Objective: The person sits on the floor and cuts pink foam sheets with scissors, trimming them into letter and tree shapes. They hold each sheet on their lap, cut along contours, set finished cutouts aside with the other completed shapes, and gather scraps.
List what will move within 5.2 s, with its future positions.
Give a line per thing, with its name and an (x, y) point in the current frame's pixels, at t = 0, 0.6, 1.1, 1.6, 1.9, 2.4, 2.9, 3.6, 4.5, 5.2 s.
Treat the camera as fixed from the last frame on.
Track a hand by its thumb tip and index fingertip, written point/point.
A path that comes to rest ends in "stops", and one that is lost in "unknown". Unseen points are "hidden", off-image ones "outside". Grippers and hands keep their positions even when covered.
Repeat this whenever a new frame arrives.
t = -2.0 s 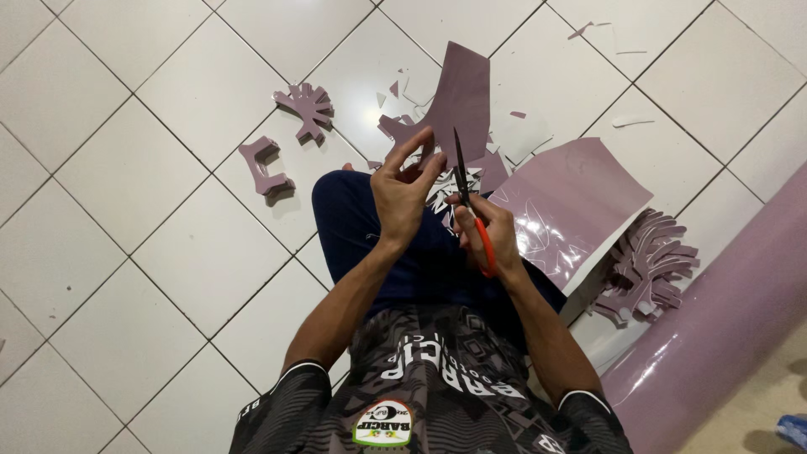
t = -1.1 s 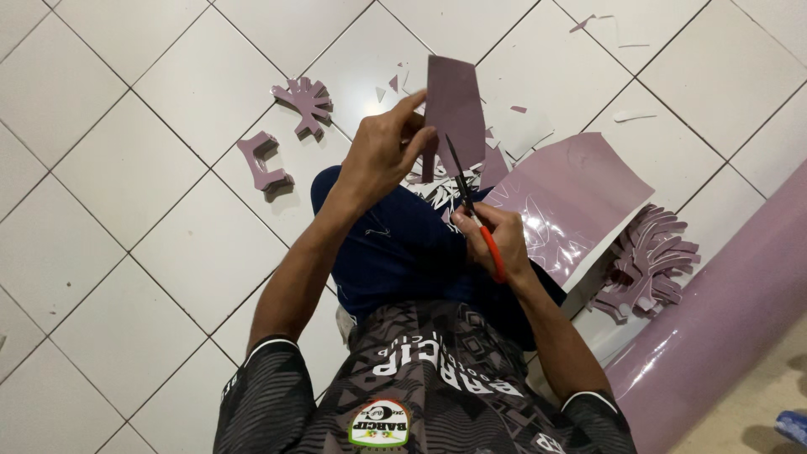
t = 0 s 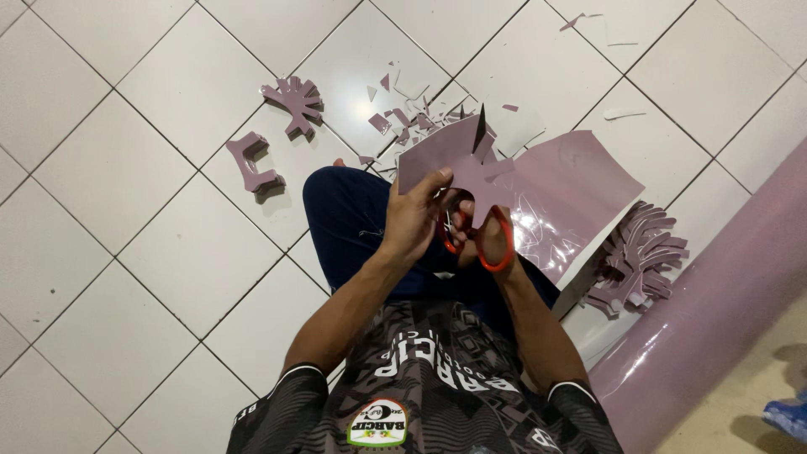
orange-handled scissors: (478, 202) (484, 196) (476, 210) (514, 166) (506, 163) (462, 195) (460, 187) (462, 191) (470, 195) (477, 190)
pink tree-shaped cutout: (456, 166) (436, 156) (413, 153) (464, 140) (472, 135) (423, 83) (438, 97) (443, 102) (460, 143) (462, 154)
left hand: (441, 171)/(442, 166) (429, 148)/(430, 151) (423, 158)/(426, 160) (433, 152)/(421, 133) (445, 153)/(441, 127) (423, 118)/(406, 85) (435, 135)/(419, 98) (442, 138)/(415, 84) (435, 140)/(446, 119) (451, 158)/(442, 146)
right hand: (469, 199)/(460, 210) (472, 198)/(461, 205) (465, 217)/(460, 221) (478, 170)/(484, 162) (467, 162)/(475, 159) (456, 198)/(442, 204) (448, 192)/(439, 187) (448, 194)/(446, 204) (455, 205)/(458, 227) (478, 184)/(457, 197)

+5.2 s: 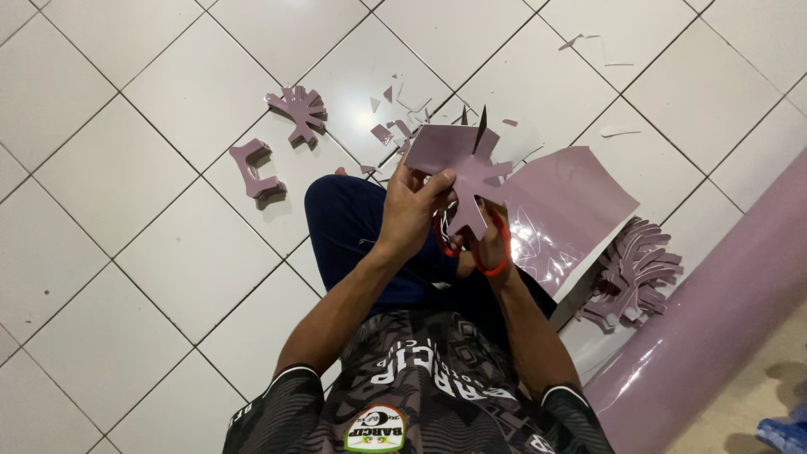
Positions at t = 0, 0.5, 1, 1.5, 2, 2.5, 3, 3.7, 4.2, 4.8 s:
orange-handled scissors: (477, 202) (495, 197) (474, 206) (499, 190) (467, 196) (453, 204) (455, 205) (464, 207) (467, 202) (473, 205)
pink tree-shaped cutout: (463, 166) (443, 159) (436, 176) (462, 183) (420, 112) (428, 120) (428, 124) (437, 151) (434, 164) (459, 175)
left hand: (452, 170)/(443, 158) (435, 153)/(430, 141) (437, 166)/(438, 175) (461, 205)/(462, 168) (424, 141)/(409, 108) (432, 151)/(420, 114) (436, 157)/(422, 118) (430, 168)/(387, 106) (425, 176)/(419, 159) (449, 174)/(439, 138)
right hand: (478, 196)/(456, 208) (486, 198)/(470, 205) (467, 208)/(456, 215) (467, 201)/(471, 194) (450, 208)/(457, 194) (443, 210)/(434, 202) (443, 209)/(441, 219) (454, 216)/(446, 229) (463, 214)/(453, 227) (477, 204)/(448, 204)

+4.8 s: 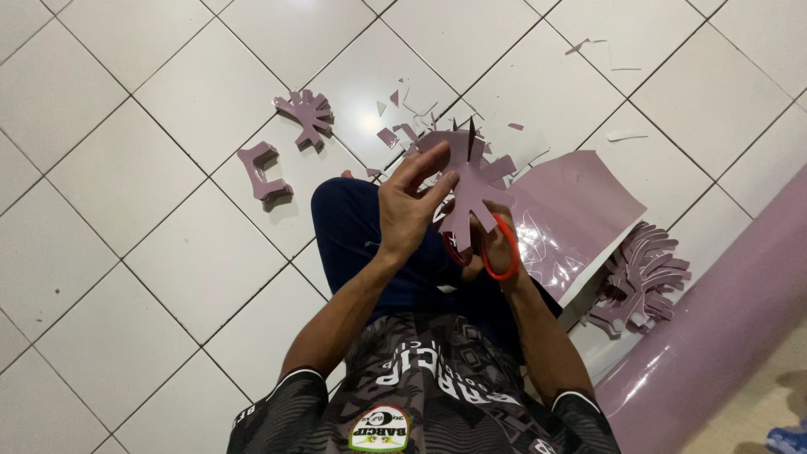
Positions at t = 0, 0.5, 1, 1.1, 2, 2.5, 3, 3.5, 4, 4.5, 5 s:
orange-handled scissors: (478, 208) (510, 181) (504, 176) (493, 176) (462, 210) (468, 209) (472, 207) (477, 201) (479, 206) (480, 204) (446, 227)
pink tree-shaped cutout: (464, 179) (451, 199) (442, 140) (434, 133) (430, 121) (435, 144) (436, 153) (459, 185) (470, 188) (473, 191) (336, 156)
left hand: (455, 178)/(445, 142) (442, 188)/(451, 173) (455, 186)/(441, 152) (446, 170)/(431, 138) (440, 164)/(428, 131) (438, 164)/(393, 96) (439, 167)/(416, 125) (427, 190)/(439, 181) (459, 173)/(456, 138) (460, 178)/(453, 141) (321, 151)/(319, 145)
right hand: (482, 207)/(453, 207) (502, 181)/(482, 187) (467, 176)/(479, 164) (465, 184)/(469, 173) (452, 215)/(446, 222) (454, 215)/(441, 218) (464, 218)/(446, 223) (491, 200)/(465, 225) (482, 205)/(460, 220) (473, 207)/(462, 230) (440, 230)/(436, 246)

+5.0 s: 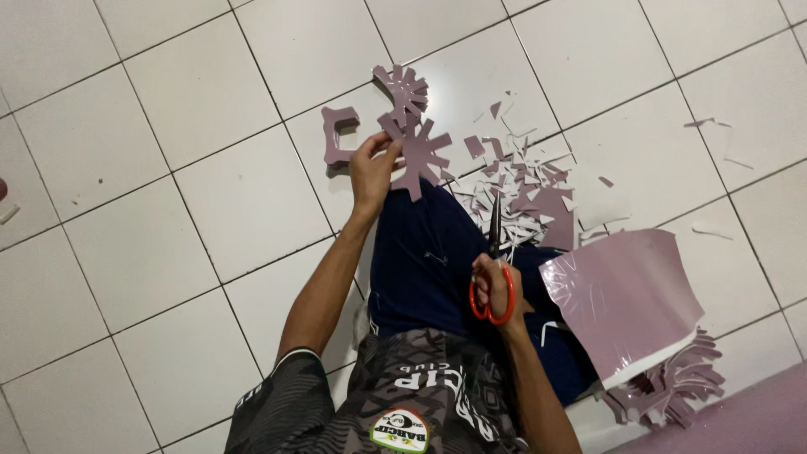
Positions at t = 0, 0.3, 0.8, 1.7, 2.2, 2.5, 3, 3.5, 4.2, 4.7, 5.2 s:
orange-handled scissors: (493, 256) (479, 273) (475, 273) (545, 295) (576, 383) (574, 363) (534, 325) (530, 272) (533, 273) (538, 273) (545, 281)
pink tree-shaped cutout: (417, 151) (399, 98) stops
pink sheet piece with white edge: (552, 217) (552, 217) (552, 217) (552, 217) (552, 217) (550, 210) (544, 191) (546, 152) (568, 159) (571, 174) (572, 190)
left hand: (400, 138)/(398, 130) (387, 84)/(382, 76) (389, 110)/(387, 91) (496, 242)/(492, 237) (556, 298)/(529, 310) (540, 186)/(539, 169) (522, 187)/(517, 171) (509, 190)/(503, 177) (525, 200)/(518, 187) (529, 209)/(519, 190) (535, 222)/(525, 197)
right hand: (486, 257)/(476, 270) (470, 270)/(463, 286) (468, 272)/(460, 287) (532, 294)/(521, 300) (584, 368)/(564, 368) (564, 354)/(548, 353) (514, 319)/(525, 308) (521, 277)/(511, 262) (523, 278)/(510, 274) (521, 277)/(516, 284) (533, 281)/(516, 290)

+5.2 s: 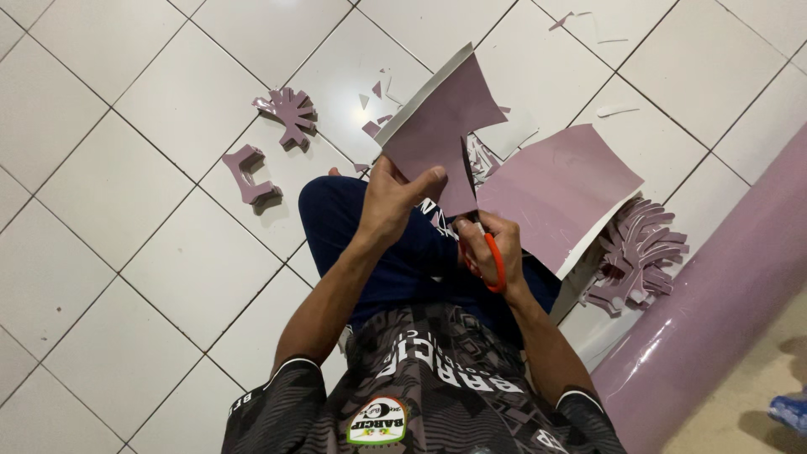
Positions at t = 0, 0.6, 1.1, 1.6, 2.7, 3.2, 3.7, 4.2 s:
orange-handled scissors: (477, 217) (483, 216) (493, 220) (492, 223) (490, 221) (490, 217) (487, 224) (486, 226)
pink sheet piece with white edge: (441, 126) (446, 147) (448, 170) (446, 179) (475, 206) (484, 204) (429, 224) (423, 226)
left hand: (438, 169)/(426, 152) (440, 180)/(427, 147) (441, 148)/(436, 129) (442, 150)/(433, 137) (449, 178)/(445, 145) (455, 181)/(448, 153) (422, 190)/(436, 137) (421, 195)/(441, 141)
right hand: (464, 221)/(457, 237) (474, 226)/(464, 233) (488, 235)/(486, 252) (487, 242)/(481, 249) (481, 235)/(477, 239) (486, 239)/(470, 234) (477, 233)/(471, 231) (473, 233)/(478, 243)

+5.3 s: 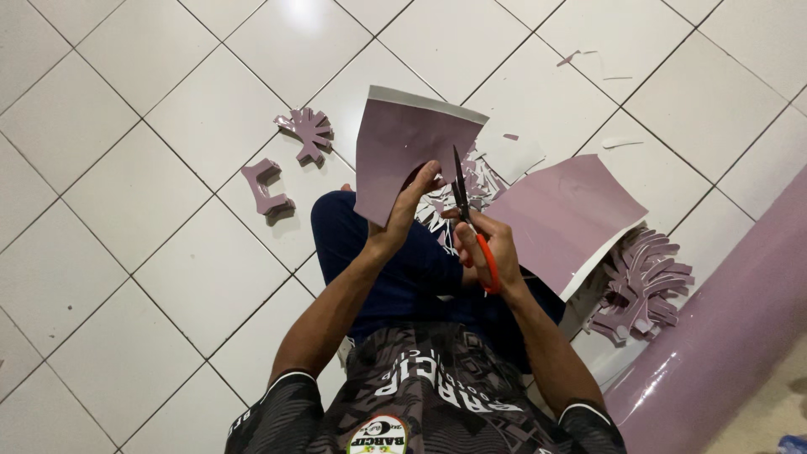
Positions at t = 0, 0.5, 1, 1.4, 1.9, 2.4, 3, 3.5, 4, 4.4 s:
orange-handled scissors: (465, 214) (467, 217) (471, 221) (477, 220) (477, 209) (485, 231) (459, 221) (464, 219) (449, 238) (448, 227)
pink sheet piece with white edge: (406, 145) (409, 145) (411, 158) (421, 183) (442, 195) (408, 191) (394, 162) (402, 170) (390, 125) (415, 129)
left hand: (432, 167)/(437, 162) (432, 174)/(439, 169) (405, 162)/(400, 148) (414, 181)/(416, 165) (431, 203)/(422, 197) (392, 177)/(402, 175) (429, 186)/(433, 194) (437, 204)/(435, 210) (403, 165)/(377, 140) (420, 181)/(406, 141)
right hand: (459, 223)/(444, 216) (455, 225)/(453, 236) (462, 233)/(455, 234) (470, 229)/(448, 229) (469, 218)/(462, 238) (475, 235)/(468, 245) (447, 228)/(438, 213) (455, 224)/(443, 226) (441, 247)/(436, 247) (434, 235)/(430, 228)

